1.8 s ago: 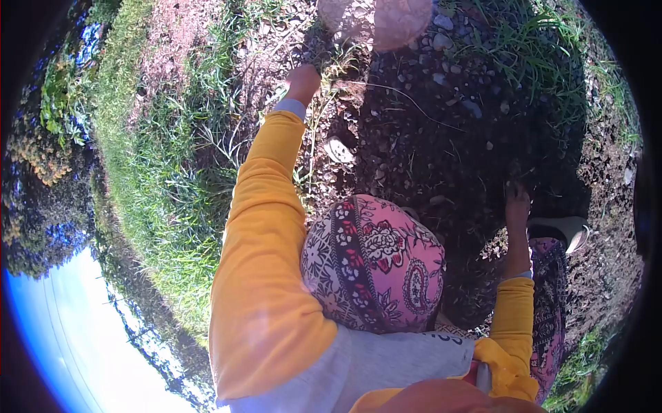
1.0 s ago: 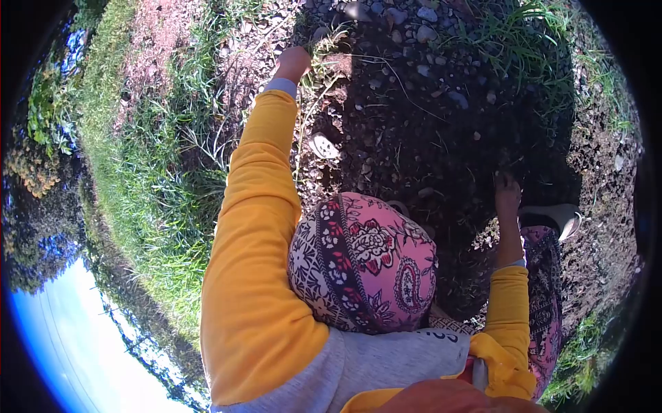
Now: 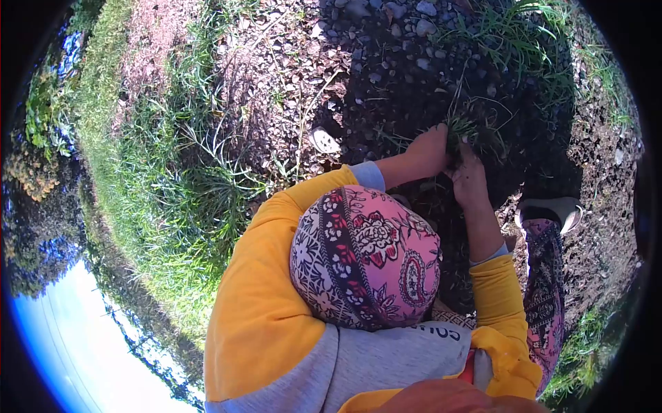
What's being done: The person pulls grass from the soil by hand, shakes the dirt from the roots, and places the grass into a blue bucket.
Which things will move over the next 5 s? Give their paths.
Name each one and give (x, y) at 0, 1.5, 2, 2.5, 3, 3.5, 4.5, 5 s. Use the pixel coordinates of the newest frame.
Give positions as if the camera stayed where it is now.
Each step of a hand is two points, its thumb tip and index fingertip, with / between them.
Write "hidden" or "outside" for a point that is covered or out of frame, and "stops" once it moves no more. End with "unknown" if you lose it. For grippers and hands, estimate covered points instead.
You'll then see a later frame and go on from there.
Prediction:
grass clump with long stringy roots: (465, 126) (475, 150) (478, 153) (536, 140) (482, 197) (551, 168) hidden hidden
left hand: (445, 153)/(440, 132) (413, 128)/(406, 106) unknown
right hand: (462, 141)/(454, 145) (474, 166)/(487, 167) (470, 173)/(475, 172) (514, 168)/(513, 162) (465, 216)/(478, 219) (543, 196)/(544, 191) (510, 344)/(517, 340) (521, 344)/(527, 339)

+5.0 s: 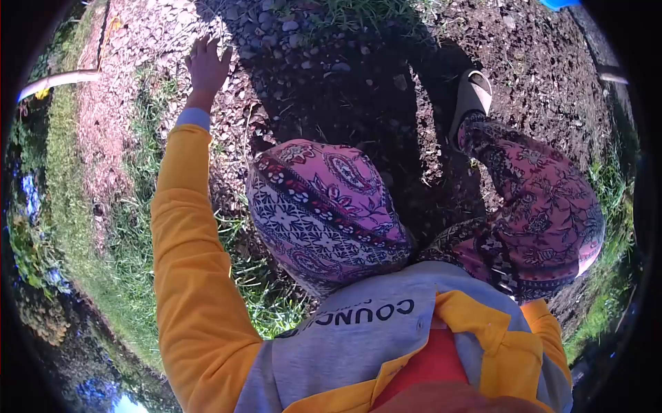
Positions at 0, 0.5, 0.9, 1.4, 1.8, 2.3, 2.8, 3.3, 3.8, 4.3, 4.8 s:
left hand: (231, 49)/(217, 38) (237, 14)/outside (197, 59)/(185, 49) (168, 97)/(156, 90) (333, 44)/(323, 40) (386, 69)/(378, 64) (391, 73)/(385, 67) (391, 70)/(385, 64) (394, 69)/(388, 63) stops
right hand: (537, 222)/(540, 214) (558, 188)/(559, 181) (557, 145)/(556, 138) (517, 98)/(512, 91) (467, 69)/(458, 64) (417, 26)/(416, 24) (420, 23)/(421, 24) (466, 18)/(461, 15) (423, 28)/(429, 23) (434, 30)/(431, 28) (441, 12)/(439, 10)

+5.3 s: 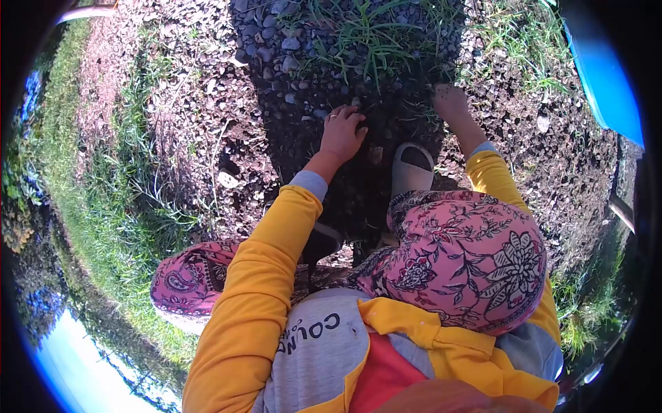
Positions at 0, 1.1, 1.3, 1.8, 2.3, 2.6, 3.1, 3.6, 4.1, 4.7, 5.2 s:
large grass clump with soil-covered root ball: (367, 36) (367, 36) (367, 36) (367, 36) (367, 36) (367, 36) (367, 36) (367, 36) (371, 26) (376, 42) (389, 112)
small sprig of grass: hidden hidden hidden hidden hidden hidden (333, 51) (338, 63) (326, 96) (326, 92) (323, 90)
left hand: (363, 130)/(361, 118) (367, 74)/(368, 66) (364, 69)/(362, 66) (358, 70)/(358, 70) (363, 111)/(365, 108) (352, 79)/(351, 76) (338, 62)/(335, 62) (331, 75)/(330, 77) (320, 109)/(317, 111) (321, 104)/(321, 109) (321, 98)/(317, 101)
right hand: (432, 95)/(439, 92) (400, 114)/(402, 102) (392, 97)/(395, 92) (392, 73)/(393, 74) (395, 123)/(395, 120) (387, 118)/(377, 102) (379, 110)/(380, 96) (382, 99)/(378, 85) (372, 44)/(372, 43) (381, 50)/(382, 51) (402, 110)/(403, 96)

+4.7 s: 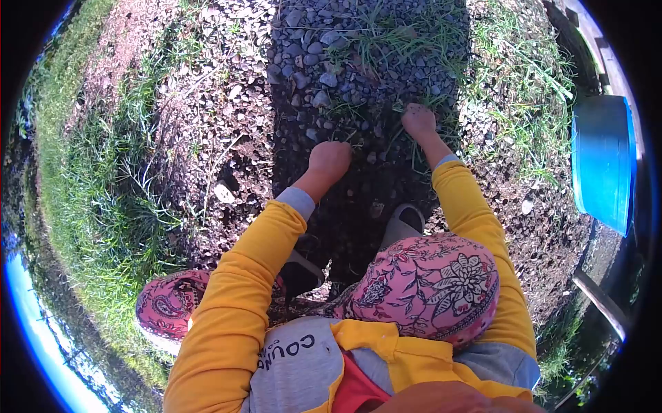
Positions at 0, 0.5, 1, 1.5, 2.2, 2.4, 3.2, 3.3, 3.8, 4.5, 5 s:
large grass clump with soil-covered root ball: (410, 107) (405, 180) (395, 132) (410, 97) (406, 103) (410, 105) (412, 111) (412, 112) (417, 112) (416, 112) (449, 90)
small sprig of grass: (352, 141) (351, 139) (359, 143) (365, 136) (372, 107) (372, 108) (372, 112) (372, 112) (369, 112) (368, 111) (369, 105)
left hand: (345, 153)/(342, 156) (347, 146)/(340, 148) (354, 145)/(350, 146) (362, 133)/(357, 137) (380, 116)/(369, 121) (373, 119)/(369, 120) (374, 118)/(368, 124) (374, 119)/(368, 122) (369, 114)/(364, 122) (367, 116)/(361, 122) (369, 109)/(366, 115)
right hand: (409, 114)/(410, 114) (415, 177)/(418, 165) (411, 138)/(413, 133) (414, 109)/(415, 104) (415, 106)/(427, 106) (409, 118)/(426, 113) (421, 120)/(422, 119) (421, 124)/(423, 122) (418, 115)/(432, 113) (422, 122)/(424, 120) (446, 103)/(445, 97)

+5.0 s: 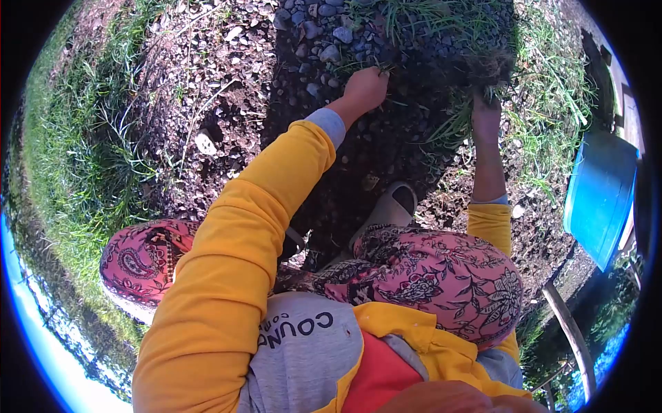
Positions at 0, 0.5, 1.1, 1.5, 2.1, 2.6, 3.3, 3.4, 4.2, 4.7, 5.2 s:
large grass clump with soil-covered root ball: (480, 78) (468, 80) (467, 78) (464, 78) (429, 83) (445, 75) (417, 82) (425, 81) (443, 82) (444, 81) (443, 90)
small sprig of grass: (386, 70) (375, 88) (383, 95) (379, 101) (389, 95) (379, 110) stops
left hand: (385, 74)/(380, 80) (377, 98)/(370, 100) (382, 101)/(381, 107) (381, 106)/(380, 109) (385, 110)/(381, 107) (377, 113)/(370, 113) (375, 114)/(369, 112) stops
right hand: (472, 90)/(471, 83) (457, 107)/(457, 93) (439, 103)/(438, 87) (447, 96)/(448, 86) (415, 111)/(421, 106) (427, 103)/(432, 93) (418, 109)/(424, 113) (417, 106)/(422, 109) (452, 87)/(452, 84) (453, 93)/(450, 88) (454, 102)/(453, 94)

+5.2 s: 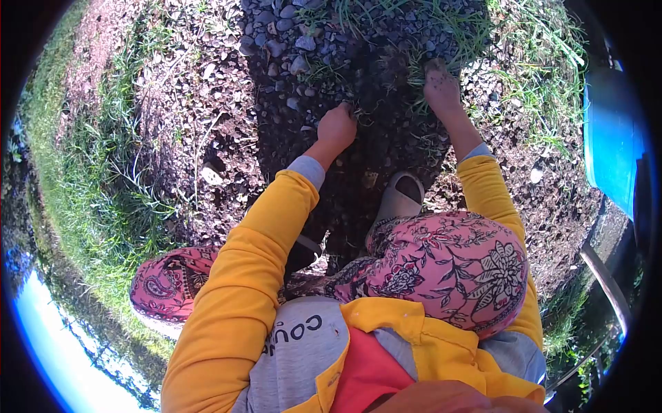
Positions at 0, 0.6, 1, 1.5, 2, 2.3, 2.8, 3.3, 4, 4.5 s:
large grass clump with soil-covered root ball: (416, 68) (448, 73) (449, 58) (453, 42) (433, 70) (487, 30) (464, 61) (463, 83) (442, 102) (439, 104)
small sprig of grass: (356, 110) (362, 105) (367, 99) (362, 97) (362, 102) (363, 105) (366, 103) (363, 103) (372, 105) (361, 105)
left hand: (353, 116)/(348, 111) (359, 110)/(354, 107) (363, 102)/(356, 97) (358, 103)/(352, 100) (357, 105)/(352, 102) (359, 108)/(354, 106) (361, 107)/(356, 104) (360, 107)/(355, 106) (366, 105)/(360, 103) (358, 111)/(354, 104)
right hand: (431, 77)/(428, 69) (452, 80)/(452, 83) (452, 65)/(456, 71) (457, 62)/(461, 61) (448, 86)/(449, 85) (473, 59)/(477, 57) (461, 77)/(473, 80) (458, 109)/(461, 110) (464, 104)/(462, 99) (451, 117)/(454, 113)

